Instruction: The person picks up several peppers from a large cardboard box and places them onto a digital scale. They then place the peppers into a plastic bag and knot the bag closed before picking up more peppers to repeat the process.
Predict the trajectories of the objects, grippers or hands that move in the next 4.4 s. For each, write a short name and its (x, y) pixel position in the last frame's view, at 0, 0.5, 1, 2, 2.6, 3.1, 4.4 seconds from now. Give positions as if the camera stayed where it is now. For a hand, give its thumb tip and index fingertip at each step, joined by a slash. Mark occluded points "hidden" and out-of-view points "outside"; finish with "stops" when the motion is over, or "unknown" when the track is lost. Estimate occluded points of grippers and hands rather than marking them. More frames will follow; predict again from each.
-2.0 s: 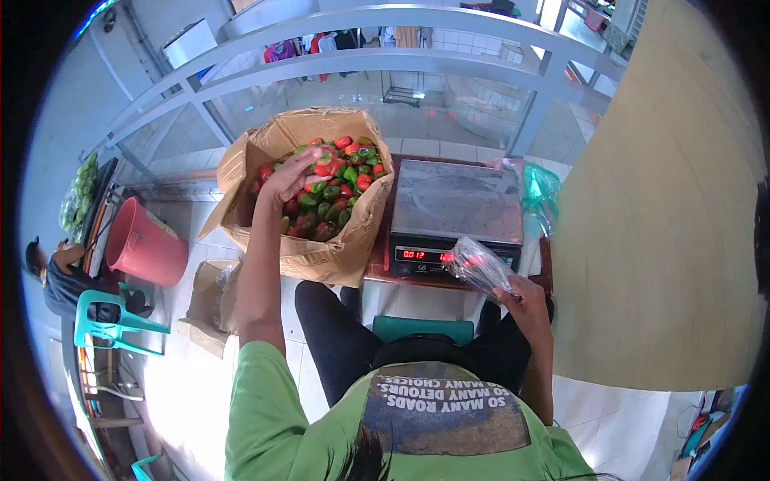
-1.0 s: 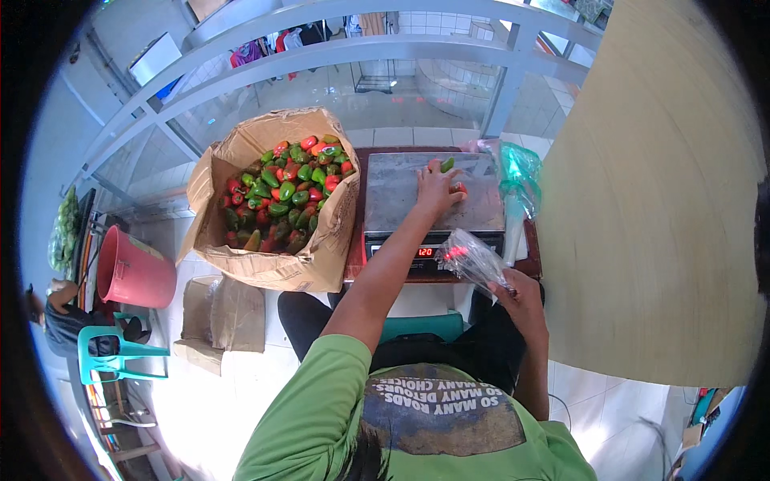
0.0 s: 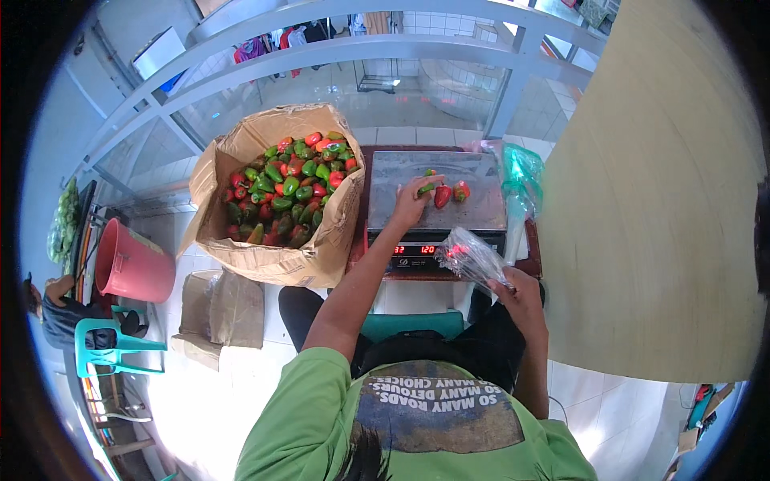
clear plastic bag: (474, 257) (502, 250) (501, 251) (493, 251) (504, 250) (503, 253) (413, 274)
small green pepper: (425, 189) (400, 178) (410, 188) (405, 193) stops
plump green pepper: hidden hidden hidden hidden (437, 157) hidden (430, 172)
slim green pepper: hidden hidden hidden hidden (447, 151) (453, 171) (441, 169)
left hand: (434, 193)/(440, 176) (411, 182)/(400, 158) (413, 190)/(398, 174) (316, 197)/(308, 182) (447, 171)/(459, 155) (459, 179)/(459, 168) (398, 279)/(401, 257)
right hand: (493, 282)/(498, 276) (518, 273)/(521, 272) (517, 275)/(520, 273) (512, 276)/(513, 269) (520, 273)/(524, 272) (520, 277)/(521, 268) (433, 295)/(429, 281)

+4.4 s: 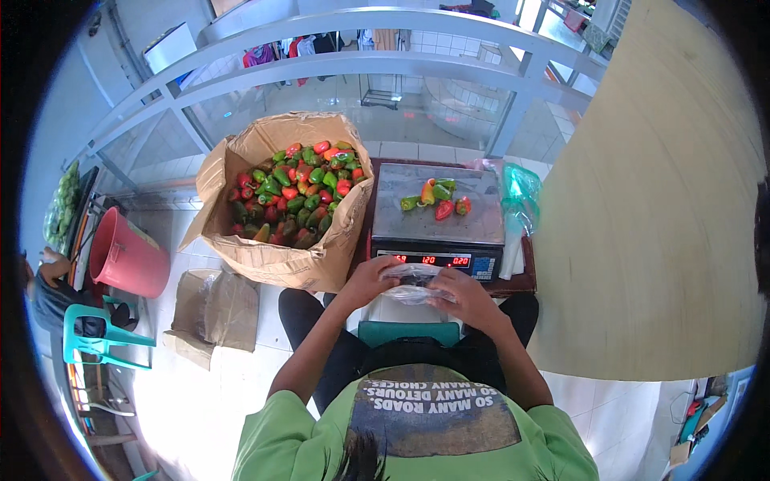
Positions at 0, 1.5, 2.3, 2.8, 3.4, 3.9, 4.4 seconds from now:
clear plastic bag: (414, 283) (413, 276) (414, 284) (409, 282) (408, 270) (418, 277) (395, 273)
plump green pepper: (440, 192) (440, 192) (440, 192) (439, 177) (413, 280) (409, 270) hidden
slim green pepper: (446, 183) hidden (459, 185) (452, 218) (435, 279) hidden hidden
left hand: (398, 287)/(402, 267) (385, 285)/(380, 276) (386, 288)/(382, 278) (383, 287)/(379, 277) (398, 274)/(395, 263) (422, 301)/(429, 290) (373, 269)/(381, 273)
right hand: (434, 302)/(431, 289) (437, 193)/(432, 183) (459, 169)/(458, 163) (448, 185)/(444, 170) (419, 291)/(415, 268) (427, 268)/(416, 264) (411, 244)/(408, 242)

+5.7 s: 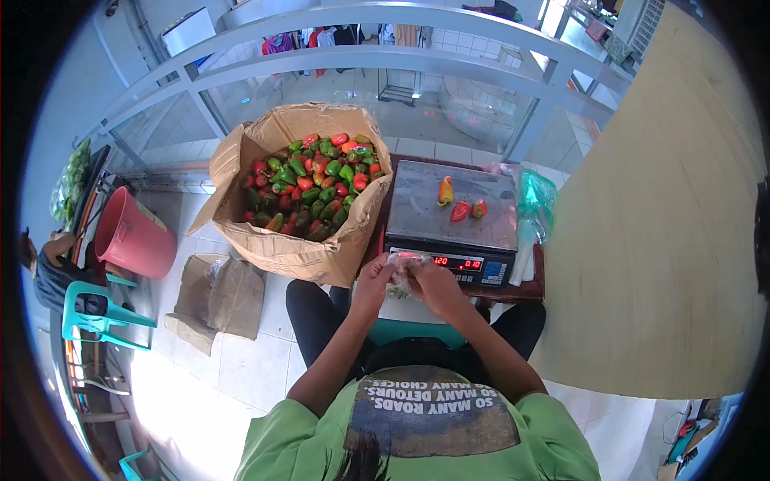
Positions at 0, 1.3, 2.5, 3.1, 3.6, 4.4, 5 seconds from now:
clear plastic bag: (403, 275) (416, 271) (433, 287) (426, 279) (443, 286) (419, 279) (430, 278)
pointed red pepper: (460, 212) (460, 212) (454, 213) (458, 282) (462, 273) hidden hidden
small red-green pepper: (479, 209) (479, 209) (471, 206) (464, 272) hidden hidden hidden
orange-yellow pepper: (445, 191) (438, 257) hidden hidden hidden hidden hidden
left hand: (395, 261)/(402, 267) (394, 255)/(399, 263) (410, 270)/(413, 283) (411, 261)/(420, 268) (441, 286)/(442, 289) (400, 254)/(399, 253) (427, 253)/(426, 260)
right hand: (411, 278)/(412, 267) (444, 265)/(443, 244) (446, 215)/(457, 201) (458, 270)/(450, 267) (472, 257)/(452, 261) (434, 294)/(433, 274) (437, 261)/(434, 262)

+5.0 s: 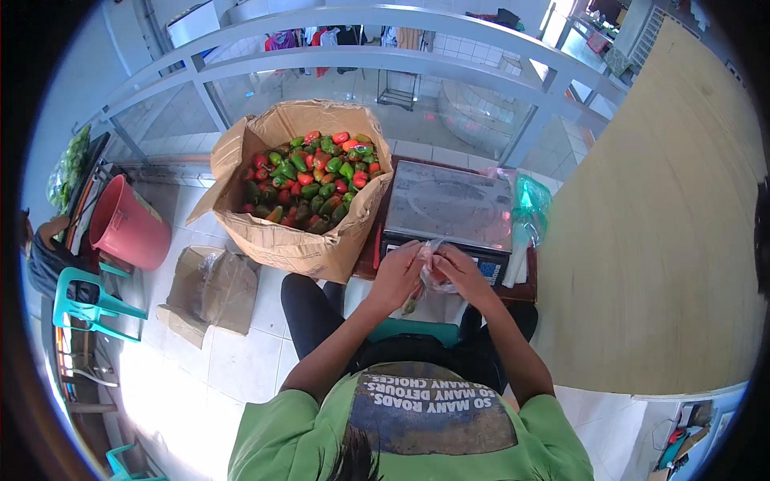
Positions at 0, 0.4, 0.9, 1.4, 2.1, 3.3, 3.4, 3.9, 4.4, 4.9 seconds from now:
clear plastic bag: (427, 274) (403, 270) (416, 268) (434, 262) (463, 226) (445, 245) (453, 251) (433, 289) (424, 287) (444, 263)
left hand: (425, 248)/(423, 256) (400, 247)/(403, 249) (396, 232)/(393, 237) (435, 251)/(441, 221) (456, 237)/(462, 245) (446, 266)/(448, 276) (443, 263)/(445, 278) (441, 279)/(445, 266) (426, 280)/(435, 267) (432, 270)/(438, 255)
right hand: (434, 258)/(431, 259) (407, 281)/(402, 263) (438, 266)/(440, 257) (454, 246)/(453, 238) (431, 276)/(431, 243) (445, 230)/(443, 221) (474, 207)/(468, 208) (443, 270)/(441, 252) (451, 279)/(457, 271) (524, 254)/(525, 251)

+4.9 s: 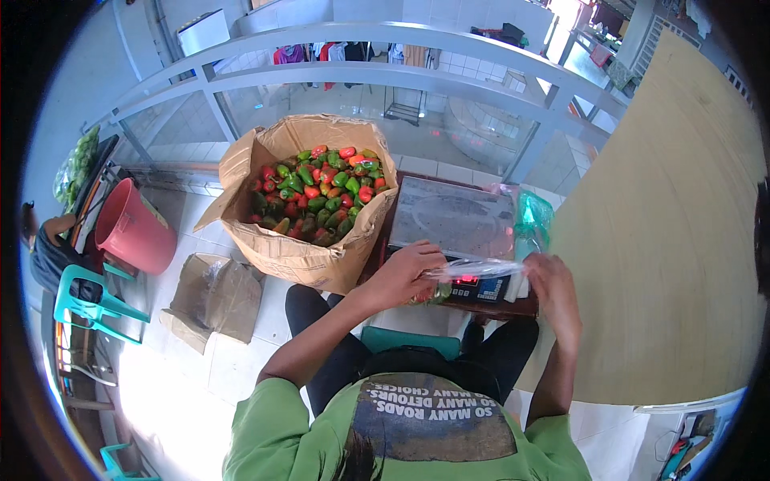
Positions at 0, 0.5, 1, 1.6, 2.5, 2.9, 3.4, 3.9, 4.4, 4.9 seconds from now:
clear plastic bag: (448, 277) (457, 268) (450, 283) (447, 273) (456, 268) (449, 280) (479, 306) (468, 264) (486, 306) (451, 272)
left hand: (436, 283)/(441, 269) (457, 249)/(459, 266) (452, 273)/(448, 279) (444, 273)/(442, 266) (451, 243)/(444, 245) (456, 260)/(451, 254) (492, 282)/(494, 270) (460, 251)/(457, 245) (490, 283)/(491, 276) (451, 257)/(446, 260)
right hand: (526, 268)/(527, 265) (506, 250)/(510, 222) (469, 273)/(469, 272) (513, 310)/(511, 331) (442, 286)/(433, 296) (488, 271)/(485, 271) (490, 265)/(480, 259) (470, 281)/(462, 296) (485, 272)/(475, 271) (462, 281)/(453, 292)

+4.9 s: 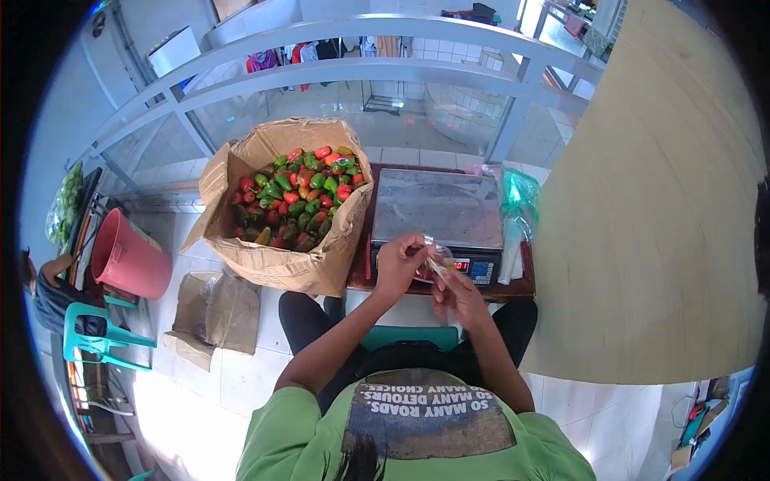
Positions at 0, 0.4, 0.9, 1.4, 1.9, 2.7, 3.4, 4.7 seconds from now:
clear plastic bag: (436, 262) (461, 299) (470, 276) (451, 265) (444, 307) (436, 253) (438, 268) (444, 277)
left hand: (433, 247)/(428, 251) (456, 287)/(453, 276) (453, 255)/(454, 249) (439, 264)/(434, 258) (457, 289)/(457, 275) (427, 256)/(423, 253) (437, 258)/(435, 253) (445, 262)/(445, 253)
right hand: (448, 271)/(440, 283) (475, 266)/(473, 259) (458, 264)/(434, 275) (456, 284)/(450, 298) (476, 266)/(472, 261) (435, 267)/(430, 274) (451, 245)/(449, 258) (456, 257)/(460, 251)

